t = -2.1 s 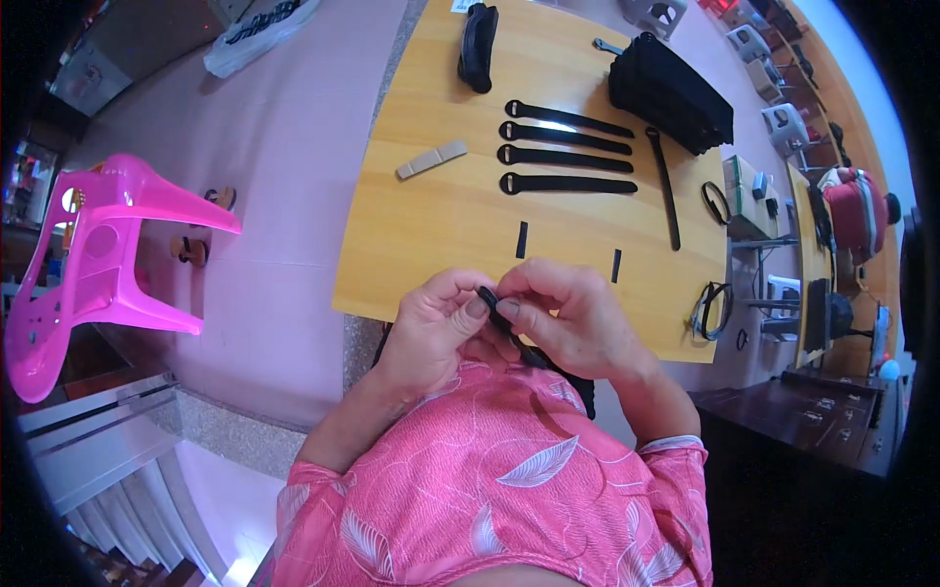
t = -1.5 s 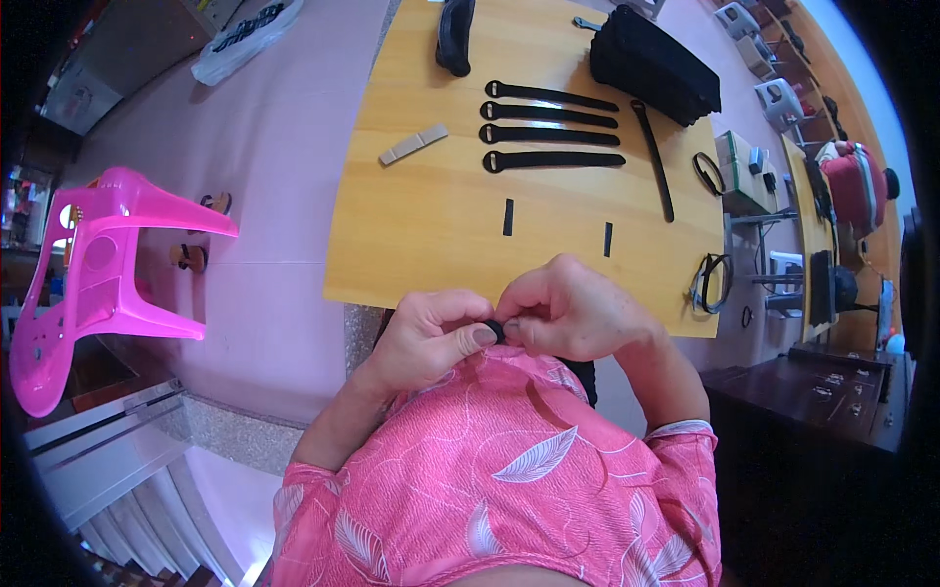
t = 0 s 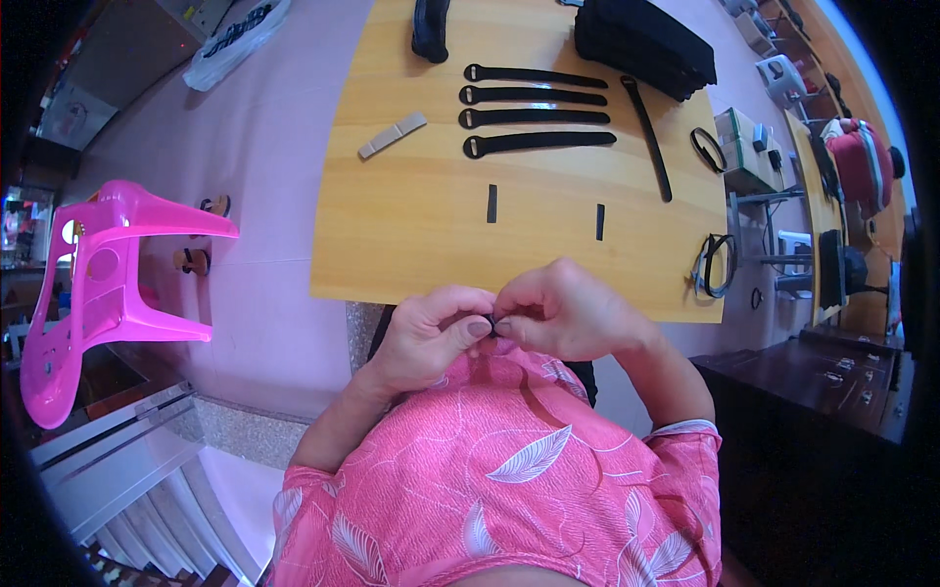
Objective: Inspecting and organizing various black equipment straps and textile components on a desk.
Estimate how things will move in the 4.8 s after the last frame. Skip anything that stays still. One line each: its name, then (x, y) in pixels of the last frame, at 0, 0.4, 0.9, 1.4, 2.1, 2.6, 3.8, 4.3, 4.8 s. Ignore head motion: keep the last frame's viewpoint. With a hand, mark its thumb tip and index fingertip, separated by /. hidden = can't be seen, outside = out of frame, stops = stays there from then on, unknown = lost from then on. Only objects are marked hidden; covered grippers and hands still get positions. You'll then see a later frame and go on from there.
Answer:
bundle of black straps with white logo: (491, 324) (500, 338) (507, 336) (490, 348) (486, 348) (473, 371) (456, 357) (517, 331) (440, 317)
black hook-and-loop strap: hidden hidden hidden hidden hidden hidden hidden (708, 232) (814, 183)
left hand: (487, 326)/(497, 310) (501, 340)/(508, 322) (496, 341)/(511, 317) (484, 350)/(495, 332) (486, 356)/(490, 328) (457, 360)/(458, 348) (435, 354)/(441, 368) (419, 380)/(428, 389) (367, 371)/(374, 373)
right hand: (511, 331)/(500, 324) (525, 341)/(510, 336) (519, 335)/(519, 340) (511, 345)/(512, 350) (498, 358)/(513, 359) (503, 374)/(526, 375) (484, 322)/(488, 313) (796, 180)/(794, 180) (848, 180)/(837, 170)

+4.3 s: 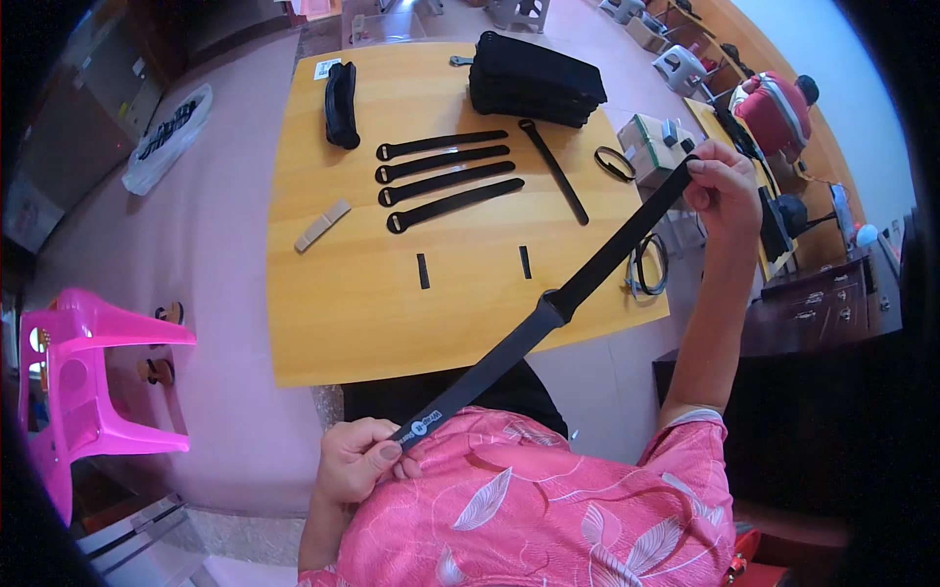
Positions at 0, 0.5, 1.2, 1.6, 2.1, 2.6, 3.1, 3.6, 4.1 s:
bundle of black straps with white logo: (473, 379) (401, 384) (404, 381) (398, 361) (421, 385) (400, 412) (417, 395) (416, 400) (411, 401)
black hook-and-loop strap: (624, 239) (714, 156) (604, 158) (577, 174) (577, 188) stops
left hand: (395, 442)/(406, 449) (346, 447)/(354, 448) (349, 441)/(354, 442) (339, 420)/(337, 415) (358, 433)/(370, 411) (407, 428)/(394, 399) (425, 407)/(409, 381) (424, 414)/(407, 392) (417, 415)/(402, 394)
right hand: (694, 162)/(692, 163) (746, 140)/(734, 135) (654, 199)/(653, 197) (620, 214)/(617, 215) (500, 328)/(482, 307) (420, 422)/(410, 412) (437, 397)/(428, 388) (443, 404)/(431, 397) (446, 405)/(427, 397)

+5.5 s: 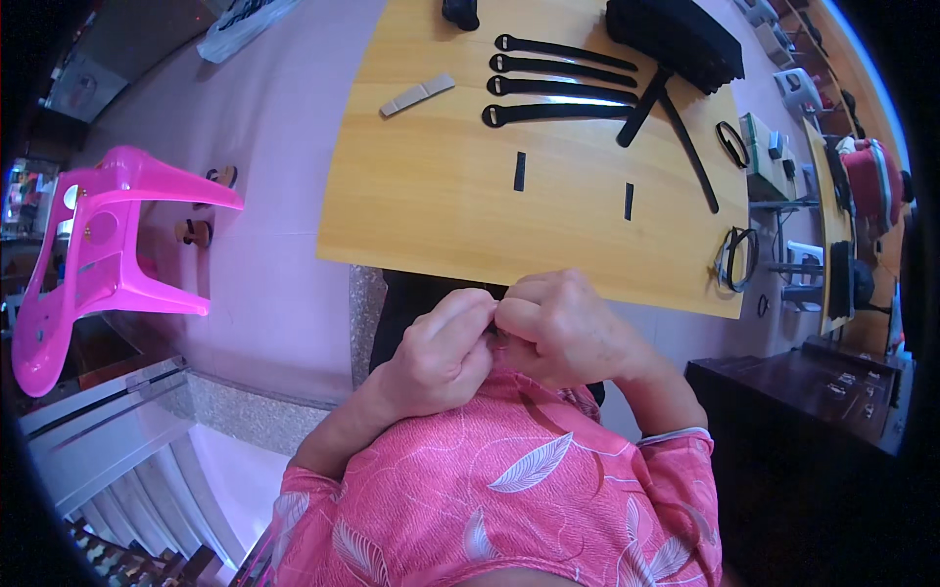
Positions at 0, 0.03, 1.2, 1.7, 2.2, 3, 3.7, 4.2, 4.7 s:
bundle of black straps with white logo: hidden hidden (487, 340) (477, 341) (421, 299) (480, 246) (472, 253) (440, 235) (413, 312)
black hook-and-loop strap: hidden hidden hidden hidden (788, 18) outside outside (413, 8) (413, 8)
left hand: (481, 332)/(496, 309) (481, 331)/(496, 308) (482, 324)/(474, 327) (459, 334)/(465, 336) (338, 386)/(322, 352) (418, 323)/(426, 296) (413, 339)/(425, 301) (384, 296)/(396, 260) (365, 304)/(383, 284)
right hand: (515, 341)/(523, 331) (514, 340)/(521, 331) (507, 336)/(506, 336) (479, 355)/(511, 347) (851, 69)/(844, 64) outside (409, 56)/(414, 55) (441, 283)/(414, 243) (429, 327)/(418, 279)

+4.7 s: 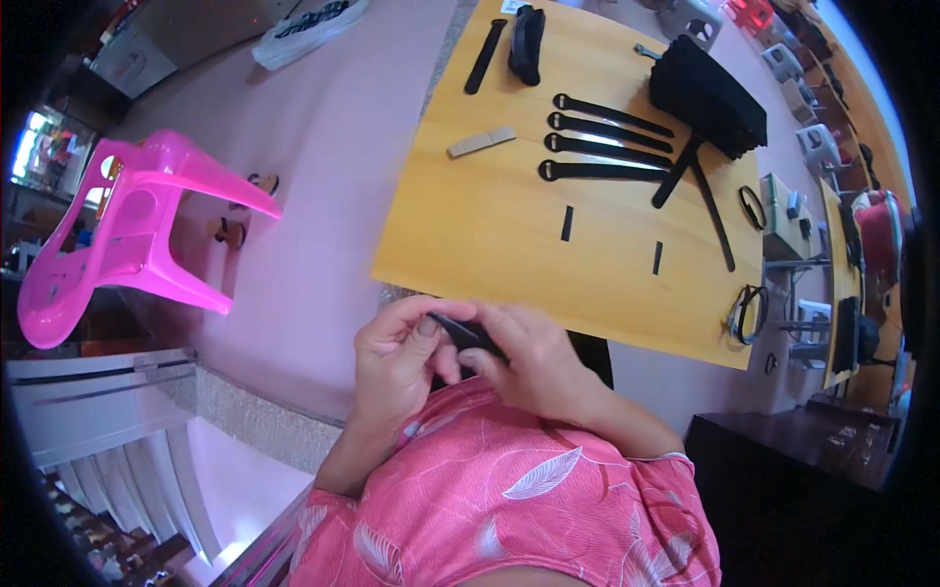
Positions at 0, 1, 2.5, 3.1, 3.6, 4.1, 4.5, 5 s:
bundle of black straps with white logo: (468, 336) (515, 356) (523, 356) (515, 344) (532, 334) (538, 340) (534, 335) (526, 341)
left hand: (430, 324)/(446, 308) (515, 351)/(507, 352) (528, 352)/(526, 348) (515, 332)/(515, 328) (531, 325)/(537, 321) (540, 332)/(545, 332) (534, 341)/(541, 338) (524, 336)/(524, 344)
right hand: (478, 352)/(476, 308) (540, 361)/(531, 352) (550, 358)/(541, 349) (536, 340)/(533, 336) (555, 329)/(554, 326) (557, 336)/(563, 345) (554, 338)/(556, 343) (548, 336)/(554, 350)

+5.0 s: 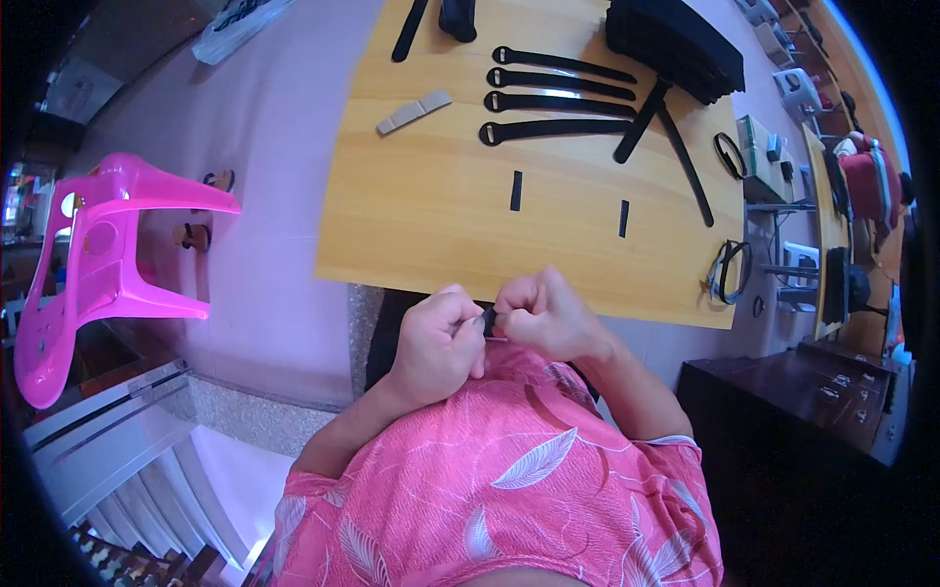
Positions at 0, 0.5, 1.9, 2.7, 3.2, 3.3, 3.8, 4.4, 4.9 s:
bundle of black straps with white logo: (488, 321) (484, 326) (443, 318) (516, 240) stops
black hook-and-loop strap: (687, 163) (687, 163) (687, 163) (666, 270) (672, 278) stops
black hook-and-loop strap: hidden hidden outside outside outside (544, 5) (500, 26) (519, 6) (519, 6)
black hook-and-loop strap: (640, 123) (640, 123) (640, 123) (663, 204) (635, 232) stops
black hook-and-loop strap: (555, 128) (555, 128) (555, 128) (610, 150) (569, 197) stops
wide black sheet of joined straps: (679, 35) (679, 35) (567, 69) (626, 79) (499, 168) (493, 172) (483, 185) stops
left hand: (479, 324)/(478, 334) (465, 321)/(470, 329) (370, 349)/(372, 356) (538, 144)/(489, 116) (487, 158)/(496, 163) (480, 168)/(489, 171) (480, 187)/(483, 193) (480, 184)/(483, 183) (480, 188)/(486, 179)
right hand: (504, 321)/(514, 334) (498, 324)/(525, 339) outside outside unknown

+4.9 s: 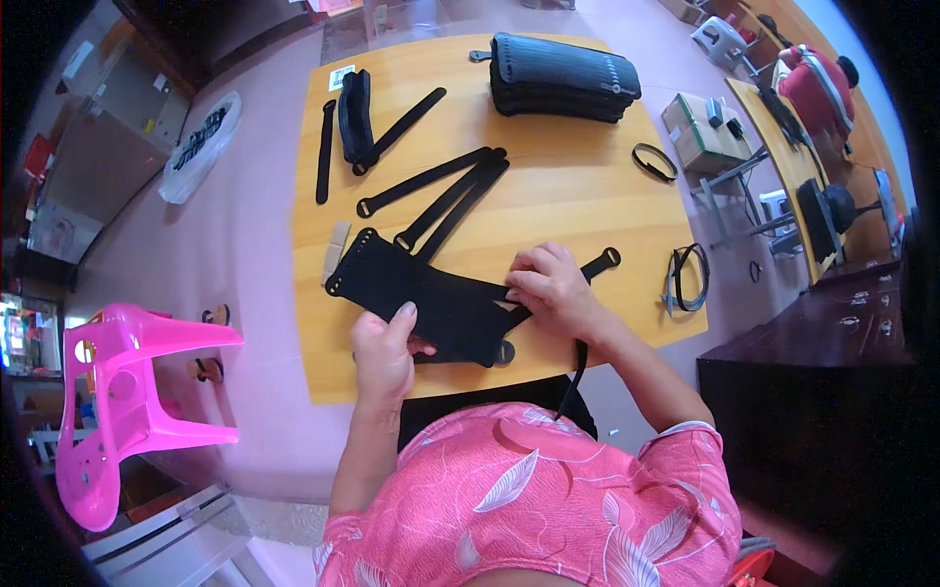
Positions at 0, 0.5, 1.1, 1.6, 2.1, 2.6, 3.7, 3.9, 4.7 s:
bundle of black straps with white logo: (438, 358) (438, 358) (438, 358) (438, 358) (438, 358) (438, 358) (438, 358) (438, 358) (432, 333)
black hook-and-loop strap: (577, 367) (577, 367) (577, 367) (577, 367) (577, 367) (561, 332) (598, 272) (608, 256) (608, 256)
black hook-and-loop strap: (566, 289) (566, 289) (566, 289) (566, 289) (510, 267) (511, 282) (556, 191) stops
black hook-and-loop strap: (425, 178) (425, 178) (425, 178) (419, 178) (400, 213) stops
black hook-and-loop strap: (445, 203) (445, 203) (445, 203) (442, 163) (390, 159) stops
black hook-and-loop strap: (461, 213) (461, 213) (461, 213) (456, 162) (409, 170) stops
black hook-and-loop strap: (488, 291) (495, 284) (506, 275) (451, 257) (448, 253) (451, 270) (469, 253) stops
wide black sheet of joined straps: (419, 298) (423, 280) (434, 283) (440, 306) (383, 330) (387, 357) (429, 235) (562, 42) (560, 61)
left hand: (412, 307)/(417, 296) (430, 305)/(428, 287) (423, 289)/(414, 267) (453, 338)/(441, 308) (393, 348)/(372, 322) (362, 382)/(304, 342) (364, 283)/(373, 257) (387, 339)/(370, 312) (387, 384)/(373, 364)
right hand: (519, 297)/(516, 281) (483, 266)/(480, 259) (442, 249)/(470, 269) (435, 238)/(454, 243) (464, 204)/(490, 203) (484, 255)/(515, 258) (532, 214)/(521, 187) (642, 62)/(633, 57) (532, 241)/(508, 213)

